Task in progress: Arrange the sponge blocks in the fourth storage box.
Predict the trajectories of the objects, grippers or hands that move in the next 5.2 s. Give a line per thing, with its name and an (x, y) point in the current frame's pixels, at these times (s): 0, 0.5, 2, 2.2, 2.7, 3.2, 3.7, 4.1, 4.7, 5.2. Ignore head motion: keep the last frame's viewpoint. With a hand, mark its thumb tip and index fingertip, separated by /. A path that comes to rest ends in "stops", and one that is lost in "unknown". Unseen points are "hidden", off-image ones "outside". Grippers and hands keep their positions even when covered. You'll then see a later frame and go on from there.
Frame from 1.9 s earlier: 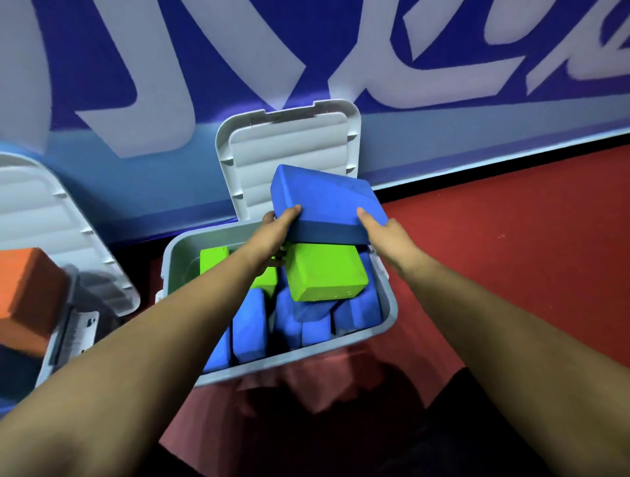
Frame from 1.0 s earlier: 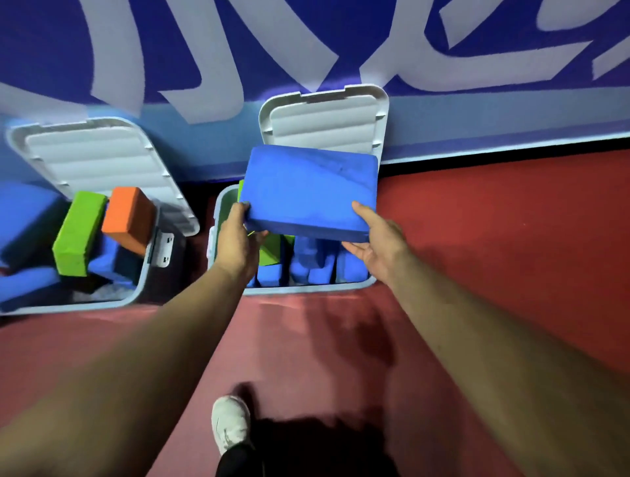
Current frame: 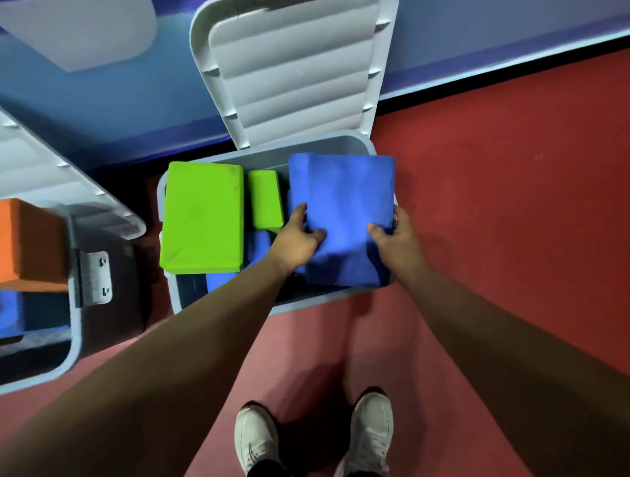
blue sponge block: (349, 218) (348, 227) hidden (346, 257) stops
green sponge block: (204, 216) (204, 216) (364, 204) (363, 203) (368, 206) (368, 206) (368, 206) (368, 206) (368, 206) (343, 211)
green sponge block: (215, 208) (215, 208) (215, 208) (215, 208) (215, 208) (204, 216) (211, 216) (205, 219) (208, 217) (182, 245)
green sponge block: (266, 199) (266, 199) (266, 199) (266, 199) (266, 199) (262, 196) (253, 199) (249, 200) (238, 212) (205, 311)
blue sponge block: (219, 281) (219, 281) (219, 281) (219, 281) (219, 281) (224, 276) (227, 278) (226, 278) (224, 277) (208, 301)
blue sponge block: (258, 246) (258, 246) (258, 246) (258, 246) (258, 246) (260, 266) (260, 266) (264, 265) (255, 269) (234, 298)
left hand: (323, 230)/(310, 207) (200, 202)/(198, 193) (338, 244)/(312, 224) (288, 240)/(275, 226) (165, 288)/(165, 286) (204, 232)/(196, 221) (212, 236)/(202, 211) (213, 232)/(198, 211) (217, 231)/(201, 208) (266, 199)/(265, 199)
right hand: (366, 225)/(383, 209) (328, 184)/(342, 172) (389, 235)/(399, 226) (390, 218)/(404, 201) (233, 282)/(251, 265) (246, 224)/(258, 208) (253, 227)/(256, 214) (250, 219)/(266, 217) (249, 221)/(268, 219) (328, 188)/(356, 162)

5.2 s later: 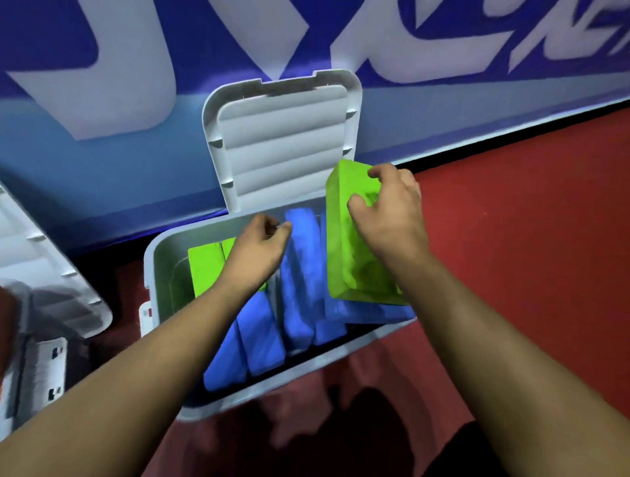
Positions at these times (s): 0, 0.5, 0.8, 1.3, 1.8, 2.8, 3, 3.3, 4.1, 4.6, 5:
blue sponge block: (364, 309) (364, 309) (364, 309) (364, 309) (359, 257) (202, 247) (178, 299) stops
green sponge block: (359, 234) (299, 197) (221, 249) (196, 323) stops
blue sponge block: (305, 258) (305, 258) (305, 258) (305, 258) (305, 258) (305, 258) (305, 258) (321, 260) (289, 184) (209, 213) (199, 223)
left hand: (287, 222)/(283, 228) (261, 221)/(253, 208) (186, 268)/(181, 276) (219, 251)/(210, 241) (351, 277)/(324, 257) (191, 279)/(164, 253) (285, 318)/(287, 302) (310, 317)/(301, 301) (224, 273)/(204, 264) (172, 248)/(164, 232) (252, 269)/(247, 249)
right hand: (355, 194)/(374, 173) (334, 212)/(349, 204) (248, 263)/(258, 254) (292, 243)/(297, 222) (375, 260)/(398, 247) (238, 259)/(250, 247) (309, 258)/(312, 258) (323, 279)/(344, 258) (330, 191)/(337, 195) (244, 226)/(252, 214) (314, 224)/(306, 238)

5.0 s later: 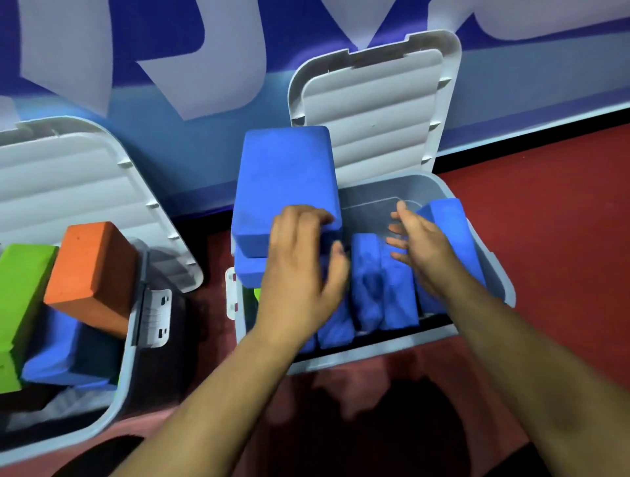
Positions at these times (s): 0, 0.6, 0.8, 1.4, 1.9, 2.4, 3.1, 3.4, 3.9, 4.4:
blue sponge block: (366, 280) (372, 272) (371, 272) (373, 274) (364, 276) (373, 270) (379, 276) (372, 299) (370, 298) (364, 304)
blue sponge block: (398, 287) (403, 287) (403, 288) (402, 280) (396, 282) (401, 280) (411, 273) (408, 293) (406, 291) (399, 291)
blue sponge block: (453, 241) (453, 241) (453, 241) (453, 241) (453, 241) (453, 241) (453, 241) (453, 241) (453, 241) (423, 265)
left hand: (334, 243)/(330, 223) (380, 279)/(364, 285) (379, 277)/(369, 287) (371, 266)/(375, 269) (379, 282)/(365, 284) (373, 265)/(372, 255) (379, 270)/(365, 250) (369, 295)/(354, 285) (358, 307)/(385, 278) (354, 308)/(388, 280)
right hand: (396, 203)/(385, 219) (406, 271)/(408, 284) (404, 269)/(399, 284) (416, 263)/(410, 276) (387, 311)/(402, 301) (388, 286)/(417, 266) (394, 262)/(417, 251) (399, 278)/(412, 266) (397, 281)/(408, 268) (427, 307)/(449, 286)

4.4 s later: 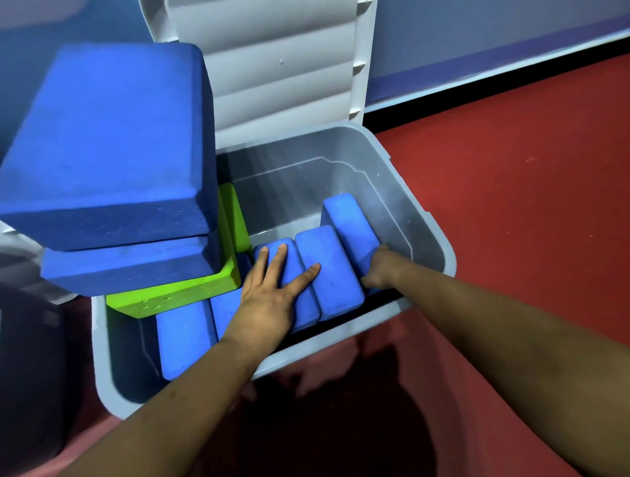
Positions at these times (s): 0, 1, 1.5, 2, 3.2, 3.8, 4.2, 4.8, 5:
blue sponge block: (133, 268) (133, 268) (133, 268) (133, 268) (133, 268) (84, 191) (111, 119) (285, 155) (290, 180)
blue sponge block: (113, 146) (113, 146) (113, 146) (109, 133) (255, 187) (263, 208) stops
blue sponge block: (351, 234) (371, 262) (351, 250) stops
left hand: (274, 297)/(311, 257) (272, 299)/(308, 261) (278, 304)/(299, 260) (97, 206)/(28, 163) (149, 241)/(130, 209) (146, 242)/(121, 200) (169, 223)/(136, 180) (196, 272)/(164, 223) (196, 269)/(166, 220)
right hand: (363, 283)/(386, 255) (366, 242)/(377, 231) (323, 190)/(348, 183) (111, 177)/(163, 208) (232, 156)/(256, 137) (194, 174)/(226, 217) (166, 142)/(206, 93) (275, 117)/(310, 91) (281, 157)/(293, 133)

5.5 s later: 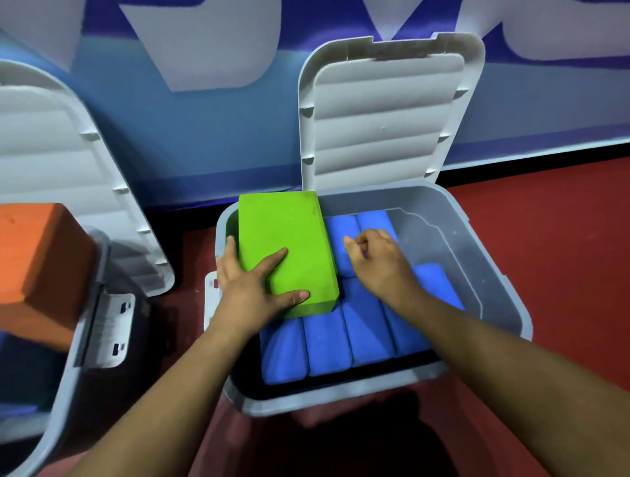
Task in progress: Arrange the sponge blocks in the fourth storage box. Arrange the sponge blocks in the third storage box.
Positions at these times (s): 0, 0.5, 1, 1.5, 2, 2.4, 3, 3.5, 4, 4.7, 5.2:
green sponge block: (286, 251) (317, 235) (465, 181) (440, 210) (405, 230) stops
left hand: (306, 297)/(284, 251) (325, 264)/(297, 235) (339, 318)/(307, 285) (340, 316)/(308, 281) (340, 317)/(308, 273) (328, 291)/(306, 267) (335, 302)/(321, 258) (124, 238)/(113, 219) unknown
right hand: (347, 239)/(355, 250) (333, 254)/(346, 224) (457, 158)/(518, 126) (427, 166)/(455, 167) (401, 221)/(421, 207) (390, 266)/(397, 240) (377, 273)/(382, 243) (318, 198)/(350, 190) outside outside outside

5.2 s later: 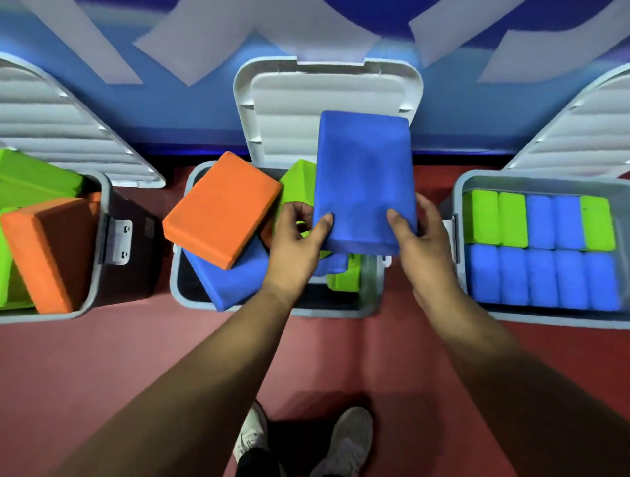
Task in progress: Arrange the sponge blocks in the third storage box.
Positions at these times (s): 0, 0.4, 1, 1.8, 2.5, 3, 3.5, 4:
blue sponge block: (364, 182) (363, 185) (384, 217) stops
orange sponge block: (222, 208) (222, 208) (217, 213) (337, 161) (335, 174) (330, 196) stops
blue sponge block: (230, 276) (230, 276) (230, 276) (230, 276) (230, 276) (230, 276) (214, 255) (192, 235)
left hand: (330, 217)/(314, 220) (335, 227)/(324, 223) (187, 227)/(165, 211) (272, 229)/(267, 200) (312, 218)/(296, 205) (196, 253)/(201, 252) (206, 266)/(191, 263) (163, 225)/(173, 228)
right hand: (392, 212)/(403, 194) (399, 221)/(424, 201) (223, 233)/(234, 257) (352, 229)/(371, 208) (340, 208)/(370, 183) (245, 281)/(255, 266) (213, 316)/(226, 278) (197, 267)/(212, 235)

